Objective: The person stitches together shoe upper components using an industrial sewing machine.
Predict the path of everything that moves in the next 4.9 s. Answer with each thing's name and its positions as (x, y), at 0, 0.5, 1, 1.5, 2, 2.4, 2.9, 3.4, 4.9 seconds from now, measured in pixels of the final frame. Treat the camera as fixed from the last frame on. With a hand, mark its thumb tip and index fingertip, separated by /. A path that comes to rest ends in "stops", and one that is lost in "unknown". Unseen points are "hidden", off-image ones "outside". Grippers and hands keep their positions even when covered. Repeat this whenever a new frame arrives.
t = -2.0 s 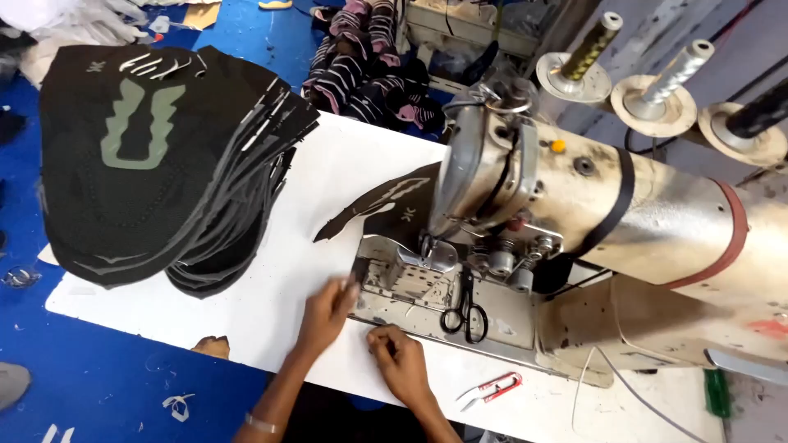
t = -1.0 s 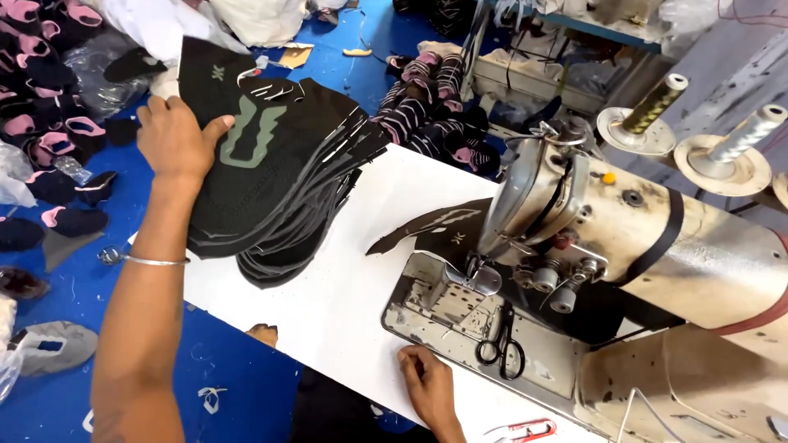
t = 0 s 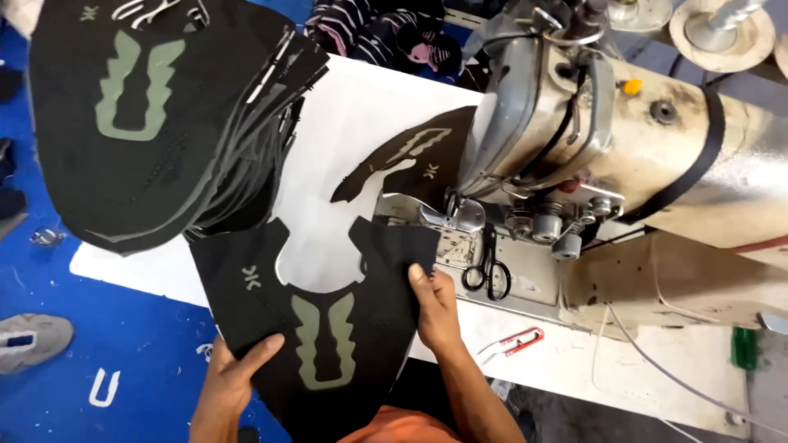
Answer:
black shoe upper with green trim: (416, 154) (416, 154) (416, 154) (413, 123) hidden hidden hidden hidden hidden
black shoe upper with green trim: (325, 345) (331, 328) (339, 305) (350, 300) (341, 288) (351, 255) (366, 207) (389, 164) (346, 247)
left hand: (270, 346)/(264, 316) (283, 314)/(279, 290) (301, 282)/(285, 245) (319, 284)/(293, 238) (312, 276)/(290, 238) (312, 239)/(282, 197) (341, 216)/(333, 177) (364, 174)/(350, 121) (417, 309)/(410, 282)
right hand: (414, 269)/(397, 283) (436, 236)/(417, 256) (421, 261)/(407, 287) (486, 181)/(467, 184) (446, 250)/(429, 259) (430, 233)/(429, 248) (411, 271)/(395, 272) (420, 252)/(406, 266) (428, 231)/(419, 241)

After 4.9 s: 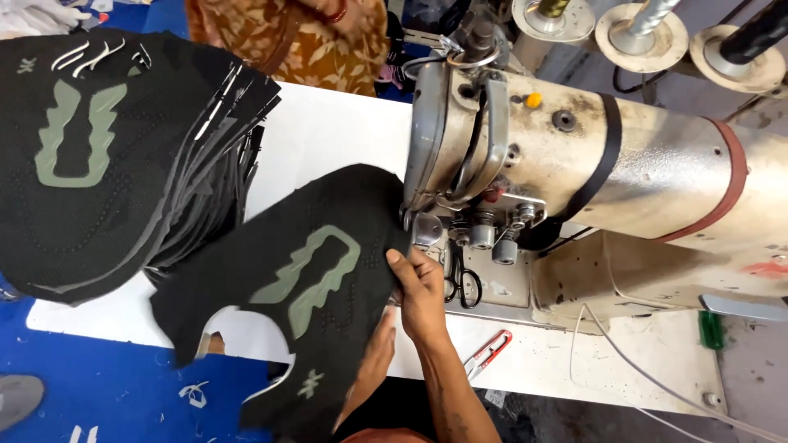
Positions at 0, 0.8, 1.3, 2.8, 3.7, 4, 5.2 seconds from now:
black shoe upper with green trim: (314, 273) (348, 226) (376, 225) (361, 182) stops
left hand: (389, 329)/(379, 303) (340, 293)/(340, 290) (358, 246)/(355, 244) (351, 283)/(346, 276) (350, 285)/(347, 277) (352, 282)/(349, 278) (355, 291)/(351, 284)
right hand: (393, 250)/(385, 261) (392, 254)/(381, 269) (398, 257)/(385, 272) (483, 293)/(482, 301) (477, 298)/(480, 300) stops

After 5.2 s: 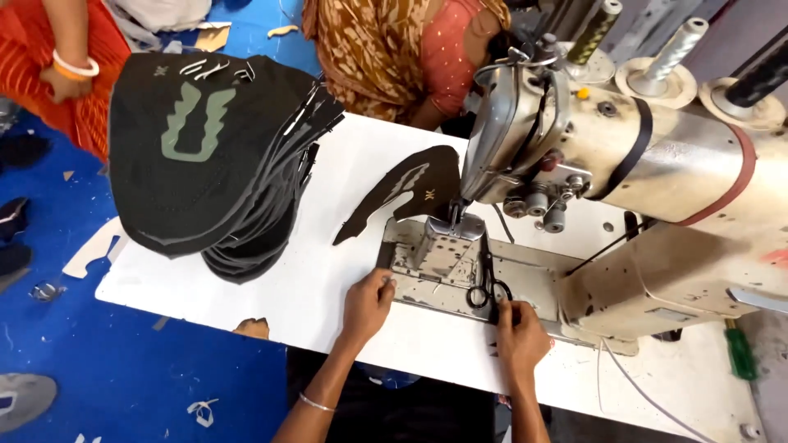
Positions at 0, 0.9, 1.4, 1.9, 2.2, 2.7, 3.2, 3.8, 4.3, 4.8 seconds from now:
black shoe upper with green trim: (192, 141) (192, 141) (203, 136) (203, 125) (281, 147) (360, 327) (356, 320) (361, 294) (363, 300) (353, 324)
left hand: (394, 282)/(390, 276) (168, 60)/(109, 50) (179, 109)/(92, 93) (167, 104)/(104, 80) (199, 168)/(140, 105) (312, 334)/(298, 300) (304, 328)/(289, 297) (311, 298)/(295, 279) (333, 308)/(302, 274) (325, 325)/(293, 289)
right hand: (504, 300)/(508, 308) (510, 306)/(514, 312) (505, 309)/(507, 313) (501, 309)/(505, 315) (529, 310)/(525, 315) (449, 264)/(435, 268) (445, 236)/(436, 259) (438, 247)/(423, 262) (483, 215)/(476, 217) (473, 233)/(463, 242)

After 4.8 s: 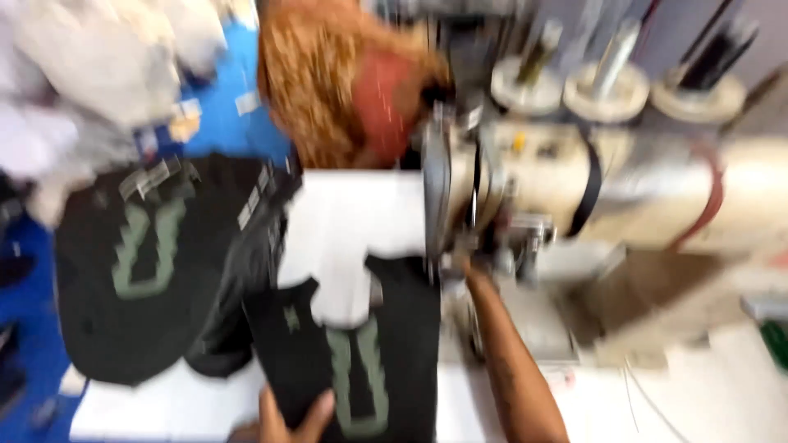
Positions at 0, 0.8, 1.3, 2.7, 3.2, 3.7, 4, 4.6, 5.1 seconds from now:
black shoe upper with green trim: (357, 381) (353, 334) (364, 283) (337, 215) (332, 301) (371, 300) (377, 281) (403, 259) (406, 252)
left hand: (328, 388)/(290, 354) (322, 351)/(286, 321) (325, 292)/(277, 258) (353, 258)/(337, 237) (427, 351)/(398, 318) unknown
right hand: (471, 245)/(462, 255) (429, 279)/(429, 304) (425, 311)/(411, 323) (436, 278)/(430, 305) (428, 282)/(428, 304) (431, 284)/(419, 295) (429, 286)/(414, 291) (430, 283)/(419, 295) (429, 273)/(418, 305)

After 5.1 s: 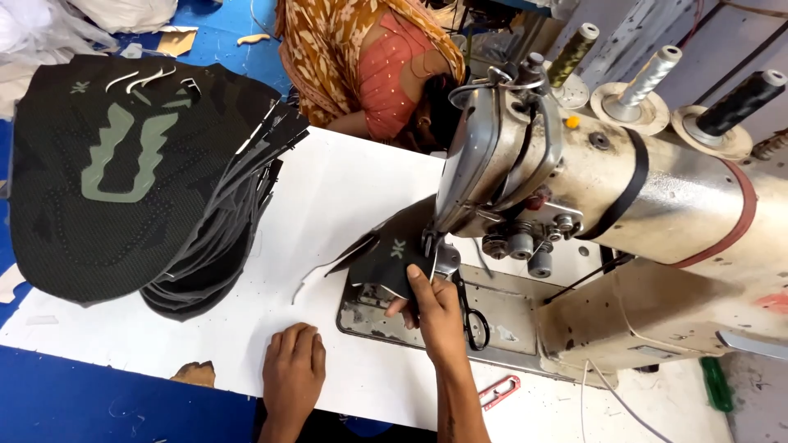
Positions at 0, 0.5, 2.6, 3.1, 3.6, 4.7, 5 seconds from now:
black shoe upper with green trim: (392, 246) (380, 211) stops
black shoe upper with green trim: (123, 176) (123, 176) (123, 176) (123, 176) (123, 176) (149, 164) (240, 263)
left hand: (317, 338)/(313, 330) (327, 334)/(321, 321) (339, 324)/(331, 308) (343, 314)/(336, 300) (358, 322)/(350, 307) (96, 125)/(16, 109) (167, 280)/(152, 239)
right hand: (416, 266)/(398, 296) (405, 302)/(383, 328) unknown

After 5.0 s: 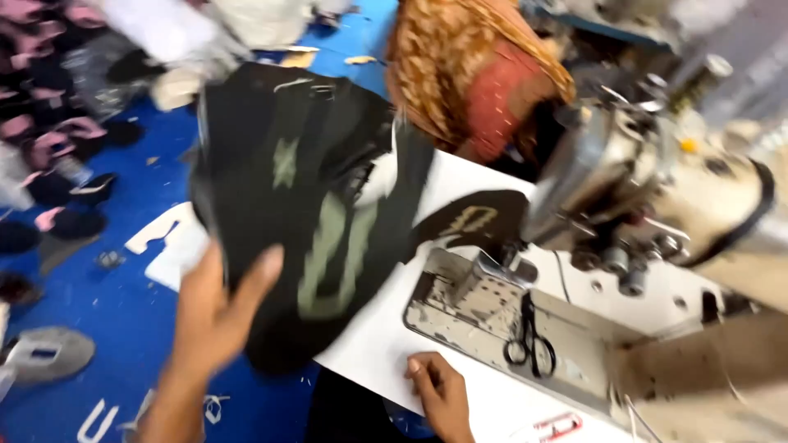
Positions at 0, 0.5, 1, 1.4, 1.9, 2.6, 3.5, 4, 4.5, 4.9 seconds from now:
black shoe upper with green trim: (470, 221) (470, 221) (470, 221) (470, 221) (465, 210) (496, 182) (483, 178) stops
black shoe upper with green trim: (330, 252) (380, 385) (374, 358) (380, 343) (388, 351) (414, 293) (416, 286) (420, 286) (421, 280) (419, 289)
left hand: (274, 257)/(266, 222) (331, 393)/(330, 363) (328, 369)/(329, 332) (347, 345)/(333, 307) (359, 354)/(344, 316) (388, 292)/(374, 261) (382, 293)/(372, 275) (388, 291)/(376, 274) (389, 287)/(378, 271) (387, 295)/(375, 278)
right hand: (417, 356)/(414, 365) (471, 317)/(449, 324) (471, 300)/(447, 309) (469, 298)/(445, 313) (499, 221)/(496, 219) (520, 199)/(509, 215) unknown

